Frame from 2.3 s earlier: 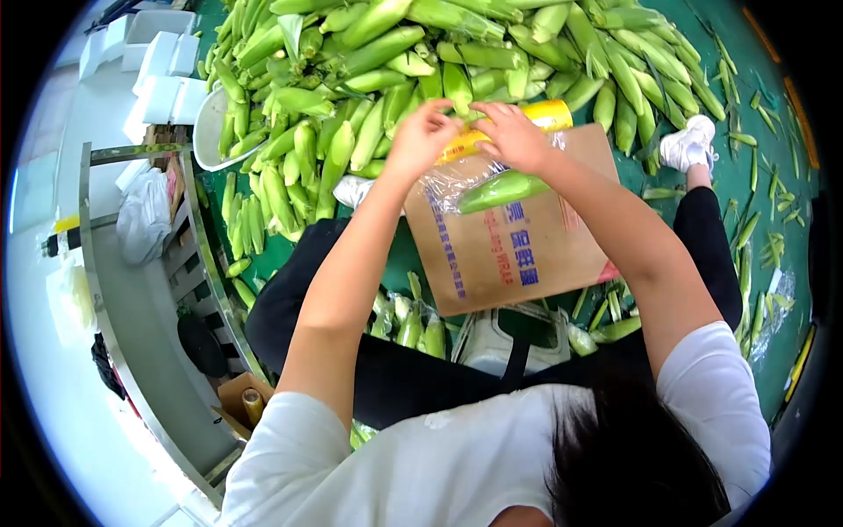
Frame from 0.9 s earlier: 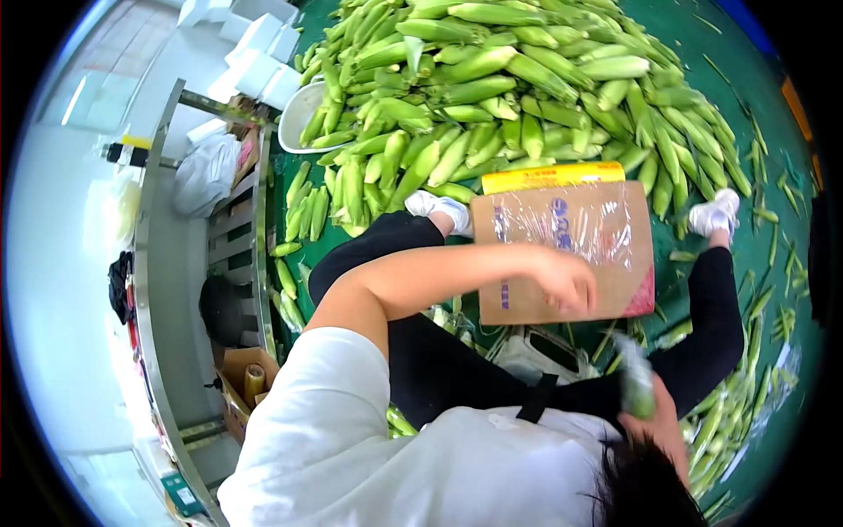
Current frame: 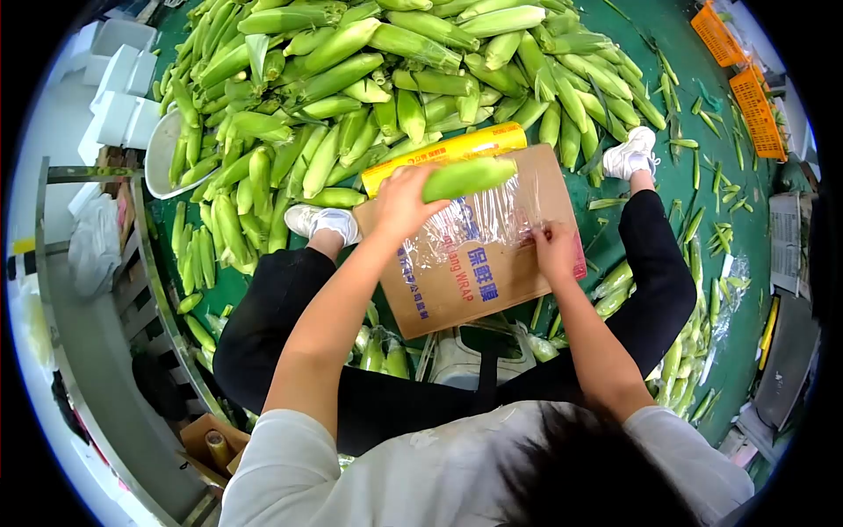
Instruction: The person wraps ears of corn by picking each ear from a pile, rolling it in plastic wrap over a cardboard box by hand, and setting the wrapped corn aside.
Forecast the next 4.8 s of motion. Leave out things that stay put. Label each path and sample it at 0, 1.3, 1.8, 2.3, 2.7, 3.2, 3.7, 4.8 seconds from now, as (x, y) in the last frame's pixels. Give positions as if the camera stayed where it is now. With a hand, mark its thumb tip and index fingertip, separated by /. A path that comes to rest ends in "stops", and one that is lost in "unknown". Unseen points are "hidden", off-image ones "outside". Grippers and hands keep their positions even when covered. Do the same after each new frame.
ear of corn: (468, 178) (457, 207) (490, 333) (558, 354) (521, 372) hidden hidden hidden
ear of corn: hidden hidden hidden hidden hidden (355, 123) (470, 176) (468, 255)
left hand: (439, 204)/(428, 168) (436, 136)/(418, 112) (504, 221)/(516, 199) (497, 332)/(525, 311) (462, 374)/(477, 364) (366, 127)/(346, 130) (441, 210)/(429, 180) (429, 255)/(430, 248)
right hand: (537, 229)/(544, 226) (449, 183)/(457, 166) (486, 355)/(475, 335) (530, 308)/(510, 336) (554, 398)/(560, 359) (633, 406)/(641, 395) (584, 226)/(589, 214) (495, 263)/(469, 235)

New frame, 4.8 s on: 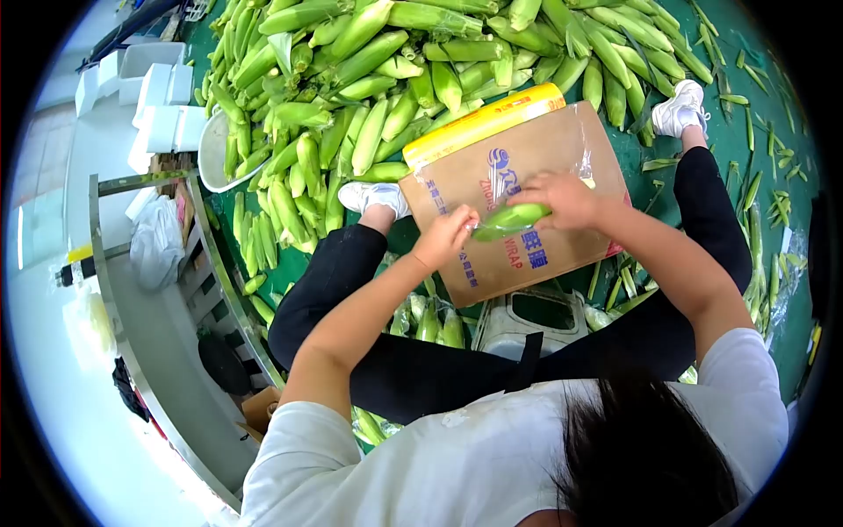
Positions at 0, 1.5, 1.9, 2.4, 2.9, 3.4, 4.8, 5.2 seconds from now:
ear of corn: (511, 220) (657, 390) (629, 402) hidden hidden hidden hidden hidden
ear of corn: (447, 86) (447, 86) (447, 86) (447, 86) (454, 87) (506, 171) (529, 278) (625, 375)
left hand: (472, 222)/(472, 215) (572, 311)/(596, 304) (591, 356)/(608, 341) (505, 130)/(500, 126) (446, 79)/(466, 96) (490, 195)/(492, 159) (528, 171)/(547, 155) (557, 246)/(566, 213)
right hand: (539, 228)/(510, 199) (666, 415)/(630, 390) (615, 406)/(605, 370) (647, 436)/(671, 417) (659, 205)/(666, 189) (534, 161)/(535, 148) (531, 306)/(523, 292) (630, 339)/(591, 354)

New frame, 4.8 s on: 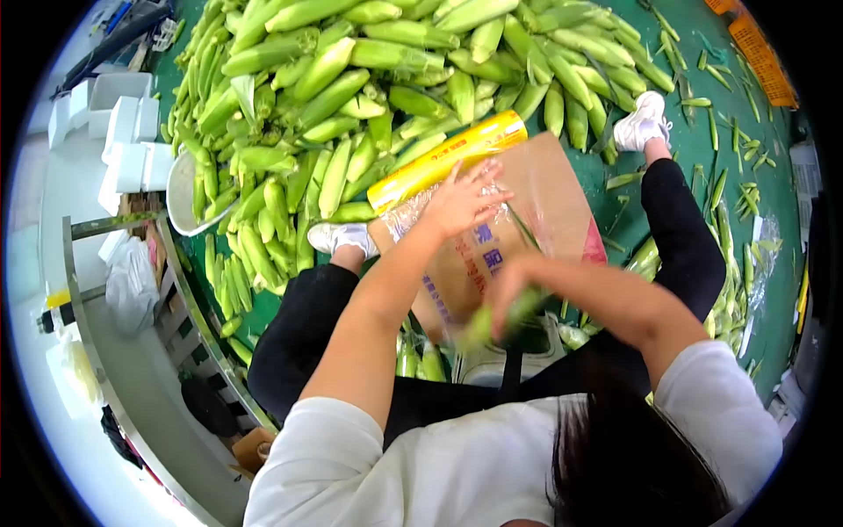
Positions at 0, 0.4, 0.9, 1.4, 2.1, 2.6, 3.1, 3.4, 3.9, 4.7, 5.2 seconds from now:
ear of corn: (501, 314) (601, 395) (588, 382) hidden hidden hidden hidden hidden hidden hidden hidden
ear of corn: (416, 101) (416, 101) (416, 101) (416, 101) (470, 151) (461, 196) (477, 198) (475, 198) (481, 200) (464, 221) (478, 246)
left hand: (494, 208)/(511, 191) (526, 278)/(533, 247) (541, 398)/(567, 364) (475, 206)/(482, 193) (466, 192)/(451, 170) (454, 229)/(432, 204) (457, 239)/(443, 208) (458, 239)/(443, 207) (461, 243)/(450, 210) (431, 268)/(424, 262) (487, 199)/(499, 180)
right hand: (505, 341)/(497, 325) (602, 364)/(567, 379) (587, 408)/(578, 377) (651, 403)/(674, 387) (590, 247)/(603, 228) (511, 198)/(509, 178) (616, 190)/(624, 177) (515, 206)/(507, 196) (581, 189)/(579, 188) (489, 230)/(462, 207) (494, 225)/(495, 200)

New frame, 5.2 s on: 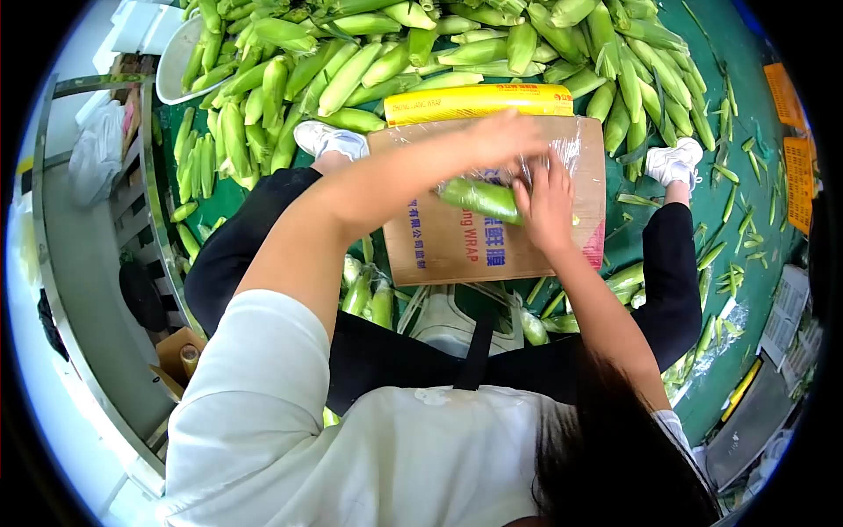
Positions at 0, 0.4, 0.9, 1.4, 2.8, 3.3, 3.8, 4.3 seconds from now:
ear of corn: (487, 200) (517, 158) (523, 382) (557, 398) hidden hidden hidden hidden
ear of corn: (421, 43) (421, 43) (421, 43) (421, 43) (485, 161) (476, 158) (481, 206) (496, 197)
left hand: (513, 157)/(534, 142) (516, 82)/(524, 72) (526, 225)/(554, 208) (496, 337)/(513, 322) (463, 175)/(486, 138) (426, 202)/(422, 198) (508, 152)/(518, 142) (531, 163)/(544, 154)
right hand: (513, 185)/(525, 161) (483, 173)/(483, 140) (490, 372)/(475, 356) (531, 392)/(530, 336) (534, 169)/(540, 156) (510, 190)/(503, 149) (517, 172)/(524, 153) (482, 220)/(475, 189)

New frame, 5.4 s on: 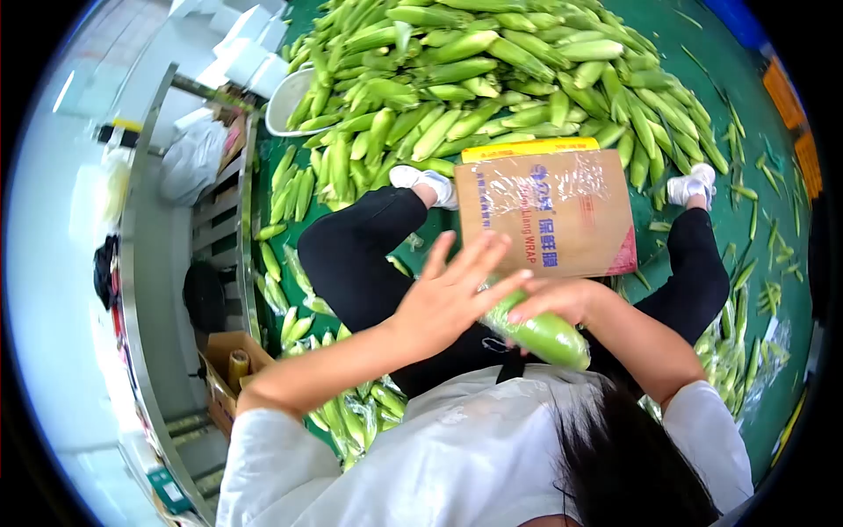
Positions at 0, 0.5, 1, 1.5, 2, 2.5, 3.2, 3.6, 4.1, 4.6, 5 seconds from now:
ear of corn: (537, 331) (321, 139) hidden hidden hidden hidden hidden hidden hidden hidden hidden
ear of corn: hidden (455, 103) (463, 126) (543, 176) (554, 182) (531, 176) (534, 185) (550, 216) (598, 323) (509, 236) (274, 234)
left hand: (467, 300)/(506, 264) (301, 199)/(302, 188) (282, 325)/(276, 319) (515, 188)/(519, 157) (528, 197)/(533, 168) (504, 213)/(502, 201) (512, 155)/(519, 127) (558, 187)/(571, 171) (565, 255)/(578, 232) (485, 246)/(501, 224) (278, 274)/(269, 258)
right hand: (515, 311)/(500, 312) (510, 137)/(499, 113) (481, 123)/(474, 111) (619, 171)/(616, 163) (608, 184)/(612, 185) (543, 190)/(535, 162) (534, 164)/(539, 153) (532, 235)/(534, 219) (592, 297)/(576, 307) (525, 257)/(514, 232) (589, 183)/(597, 176)

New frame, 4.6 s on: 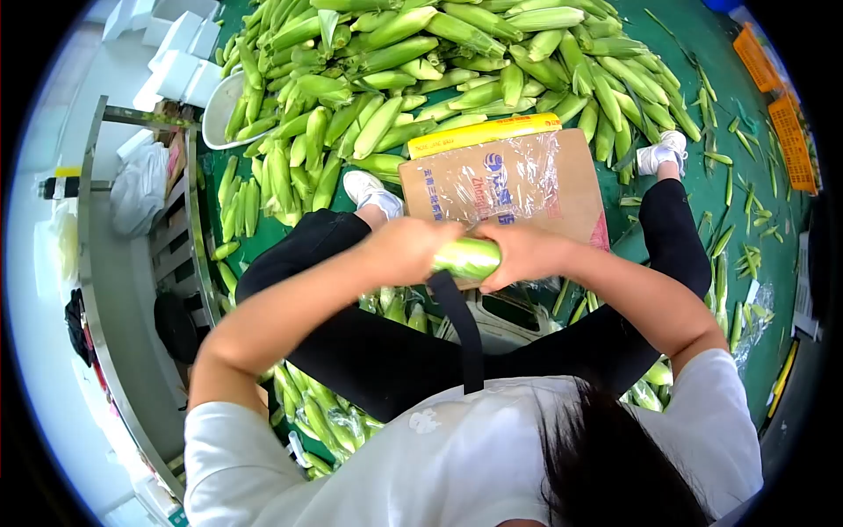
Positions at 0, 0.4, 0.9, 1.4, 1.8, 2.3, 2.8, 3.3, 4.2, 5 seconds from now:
ear of corn: (464, 258) (219, 276) hidden hidden hidden hidden hidden hidden hidden hidden
ear of corn: (377, 128) (377, 128) (378, 123) (485, 139) (490, 183) (500, 232) (501, 174) (532, 326) (563, 293) hidden
left hand: (437, 273)/(452, 245) (231, 318)/(219, 302) (359, 146)/(348, 131) (472, 157)/(463, 121) (481, 232)/(486, 207) (464, 227)/(461, 224) (498, 109)/(501, 94) (534, 205)/(548, 185) (541, 311)/(569, 277) (409, 134)/(406, 127)
right hand: (483, 282)/(469, 250) (552, 171)/(561, 162) (584, 201)/(581, 204) (591, 191)/(588, 198) (501, 185)/(492, 158) (513, 237)/(495, 211) (480, 179)/(480, 154) (515, 320)/(509, 323) (589, 337)/(585, 271) (716, 285)/(727, 272)

